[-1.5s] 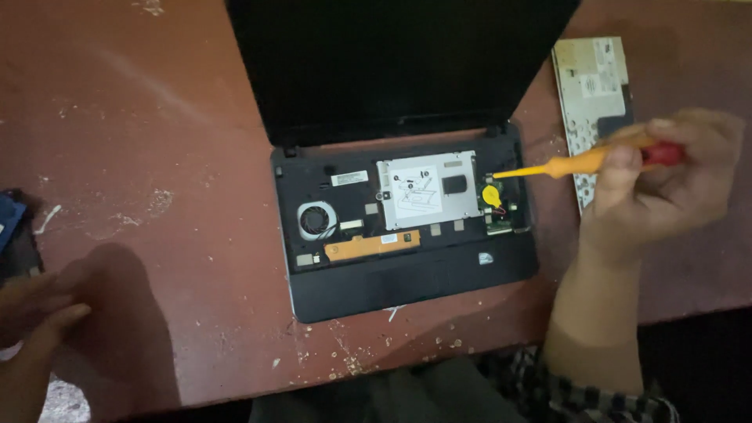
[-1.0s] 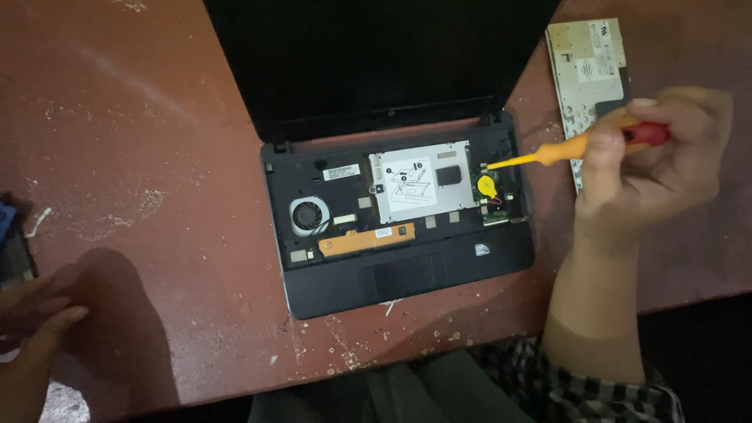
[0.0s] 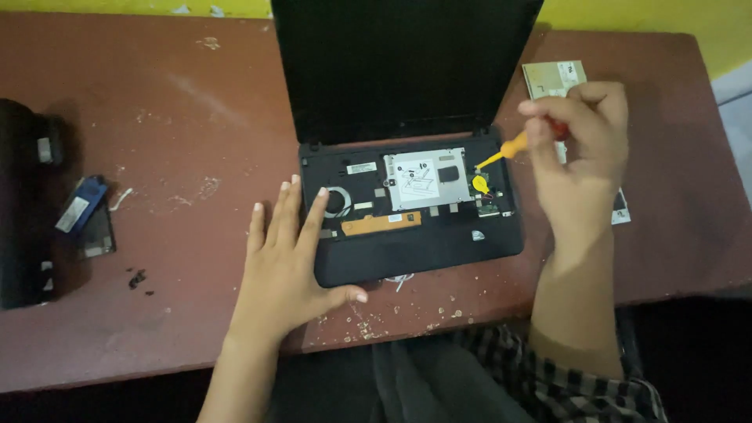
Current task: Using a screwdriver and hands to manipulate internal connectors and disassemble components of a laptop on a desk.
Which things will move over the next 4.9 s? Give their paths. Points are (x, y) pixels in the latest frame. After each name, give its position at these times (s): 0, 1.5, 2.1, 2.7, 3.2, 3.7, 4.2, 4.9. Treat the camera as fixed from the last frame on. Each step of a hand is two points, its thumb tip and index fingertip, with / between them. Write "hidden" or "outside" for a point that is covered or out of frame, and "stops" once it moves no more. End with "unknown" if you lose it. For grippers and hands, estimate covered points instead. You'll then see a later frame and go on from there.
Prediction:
yellow screwdriver with red cap: (521, 143) (522, 135) (531, 134) (532, 132) (526, 138) (525, 129) (520, 138) (541, 146)
left hand: (371, 294)/(322, 192) (371, 296)/(322, 201) (372, 296)/(323, 196) (369, 292)/(322, 195) (370, 290)/(321, 194) (371, 291)/(324, 197) (384, 250)/(341, 175) (181, 292)/(179, 278)
right hand: (531, 122)/(527, 109) (544, 111)/(544, 94) (567, 114)/(557, 111) (567, 119)/(570, 93) (546, 116)/(551, 111) (537, 118)/(556, 89) (571, 117)/(599, 88) (588, 136)/(598, 124)

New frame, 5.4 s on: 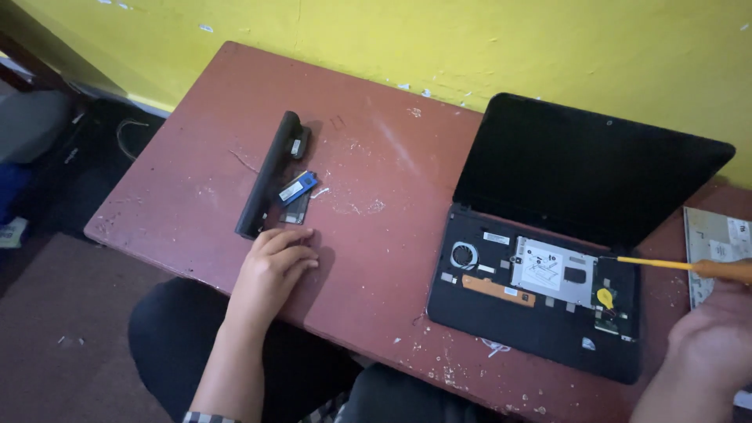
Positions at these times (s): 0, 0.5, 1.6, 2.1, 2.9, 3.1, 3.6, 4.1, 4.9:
yellow screwdriver with red cap: (735, 292) outside (710, 335) stops
left hand: (312, 258)/(313, 256) (315, 241)/(314, 232) (523, 239)/(513, 226) (524, 245)/(513, 226) (575, 266)/(565, 240) (578, 263)/(565, 241) (498, 362)/(504, 305) (493, 350)/(494, 302) (484, 317)/(502, 293)

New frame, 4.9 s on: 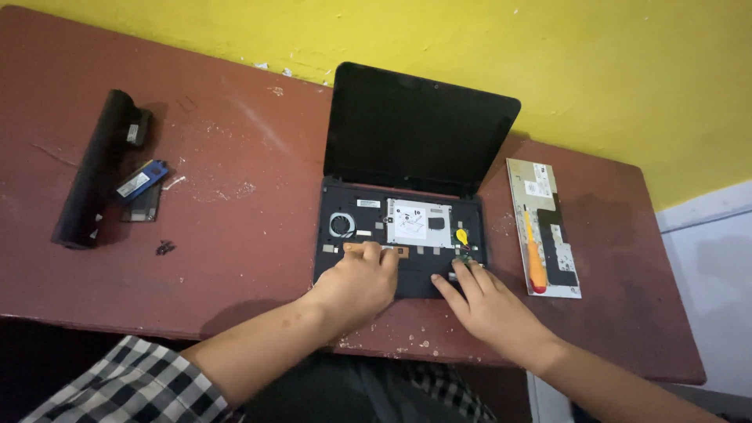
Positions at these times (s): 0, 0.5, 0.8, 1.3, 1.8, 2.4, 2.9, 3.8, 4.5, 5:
black laptop: (402, 190) (406, 186) (409, 186) (408, 180) (407, 185) (408, 171) (409, 165) (404, 176) stops
black laptop palmrest cover: (402, 251) (399, 247) (402, 248) (402, 247) (401, 251) (405, 236) (405, 230) (403, 237) stops
left hand: (373, 277)/(386, 253) (363, 261)/(370, 242) (366, 280)/(396, 246) (367, 272)/(371, 239) (322, 206)/(315, 198) (319, 195)/(318, 172) (316, 189)/(322, 175) (308, 212)/(315, 188) (318, 219)/(310, 197) (410, 292)/(409, 254)
right hand: (477, 296)/(437, 277) (457, 294)/(433, 286) (446, 303)/(437, 280) (466, 304)/(482, 271) (475, 260)/(480, 246) (470, 233)/(475, 210) (475, 211)/(472, 200) (353, 187)/(361, 192) (397, 200)/(395, 199) (508, 225)/(506, 217)

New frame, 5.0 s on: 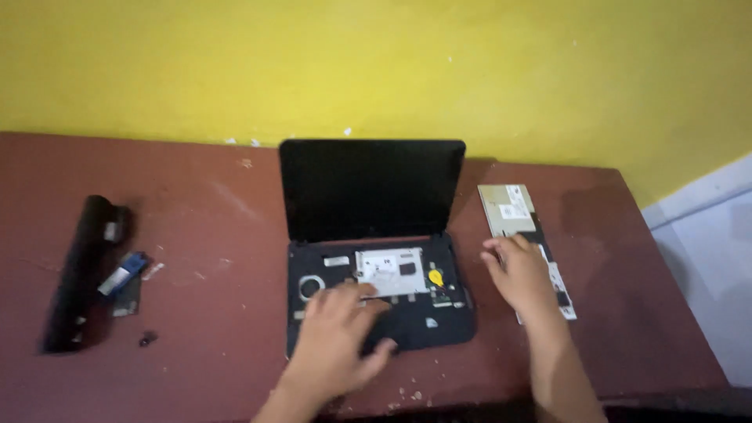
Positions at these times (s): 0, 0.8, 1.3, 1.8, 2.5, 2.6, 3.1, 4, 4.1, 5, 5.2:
thin blue-handled screwdriver: (463, 284) (471, 289) (505, 332) (493, 334) (489, 321) (492, 323) (488, 318) (477, 279) (474, 286) (478, 261) (479, 263)
left hand: (391, 344)/(384, 306) (382, 358)/(360, 311) (388, 362)/(360, 311) (379, 356)/(357, 314) stops
right hand: (486, 253)/(485, 245) (485, 328)/(473, 294) (526, 350)/(526, 349) (516, 346)/(506, 337) (516, 335)/(506, 327) (519, 337)/(509, 326) (512, 330)/(505, 332) (504, 289)/(489, 283) (496, 295)/(487, 288) (511, 267)/(496, 263) (507, 266)/(494, 264)

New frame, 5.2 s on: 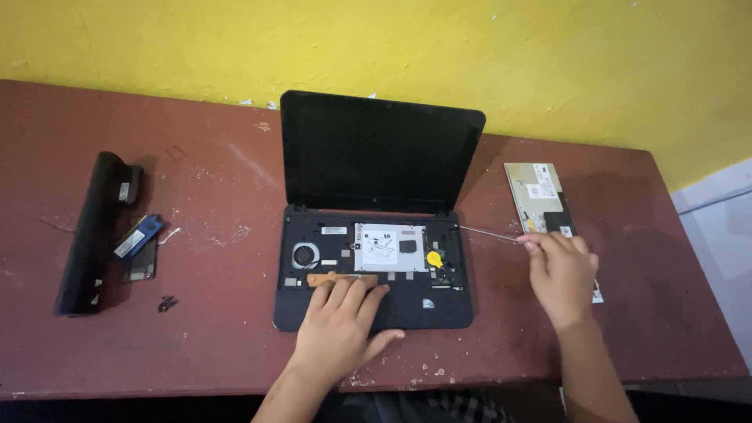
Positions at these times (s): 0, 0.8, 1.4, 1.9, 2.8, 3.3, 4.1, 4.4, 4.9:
yellow screwdriver with red cap: (531, 226) (531, 226) (531, 226) (531, 226) (531, 226) (531, 226) (640, 280) (462, 270) (430, 265)
black laptop palmrest cover: (374, 276) (378, 276) (380, 270) (273, 166) (378, 273) stops
thin blue-handled screwdriver: (511, 239) (503, 244) (509, 255) (513, 248) (508, 235) (503, 234) (497, 275) stops
left hand: (405, 332)/(382, 286) (410, 333)/(383, 286) (416, 321)/(387, 265) (299, 260)/(324, 206) (371, 319)/(369, 332) (371, 316)/(368, 331) (367, 322)/(350, 278) stops
right hand: (534, 245)/(520, 242) (527, 264)/(516, 245) (520, 264)/(508, 248) (518, 265)/(508, 253) (510, 263)/(509, 251) (512, 263)/(508, 250) (657, 281)/(667, 278) (478, 272)/(499, 243) (439, 264)/(449, 244)

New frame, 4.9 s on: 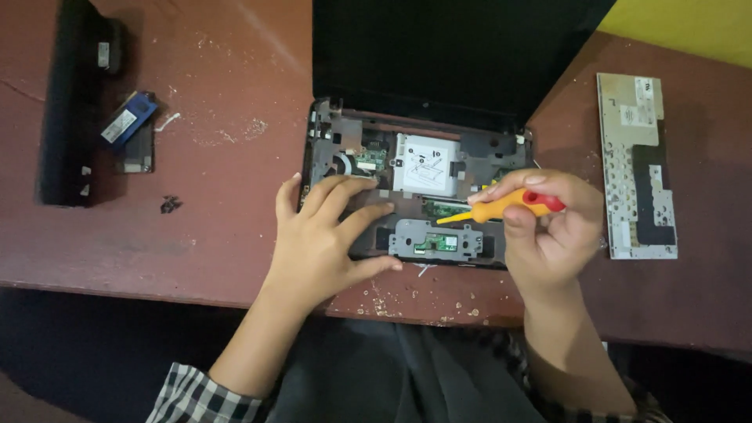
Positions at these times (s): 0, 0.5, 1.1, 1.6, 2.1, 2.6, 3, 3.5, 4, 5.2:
yellow screwdriver with red cap: (499, 209) (493, 210) (491, 202) (490, 204) (468, 199) (468, 202) (462, 200) (468, 205) (471, 208) (471, 197)
right hand: (516, 211)/(536, 186) (508, 210)/(527, 189) (493, 192)/(518, 174) (499, 187)/(520, 175) (463, 202)/(467, 159) (491, 190)/(470, 147) (478, 197)/(469, 151) (493, 198)/(470, 179) (479, 195)/(482, 178) (499, 195)/(498, 155)

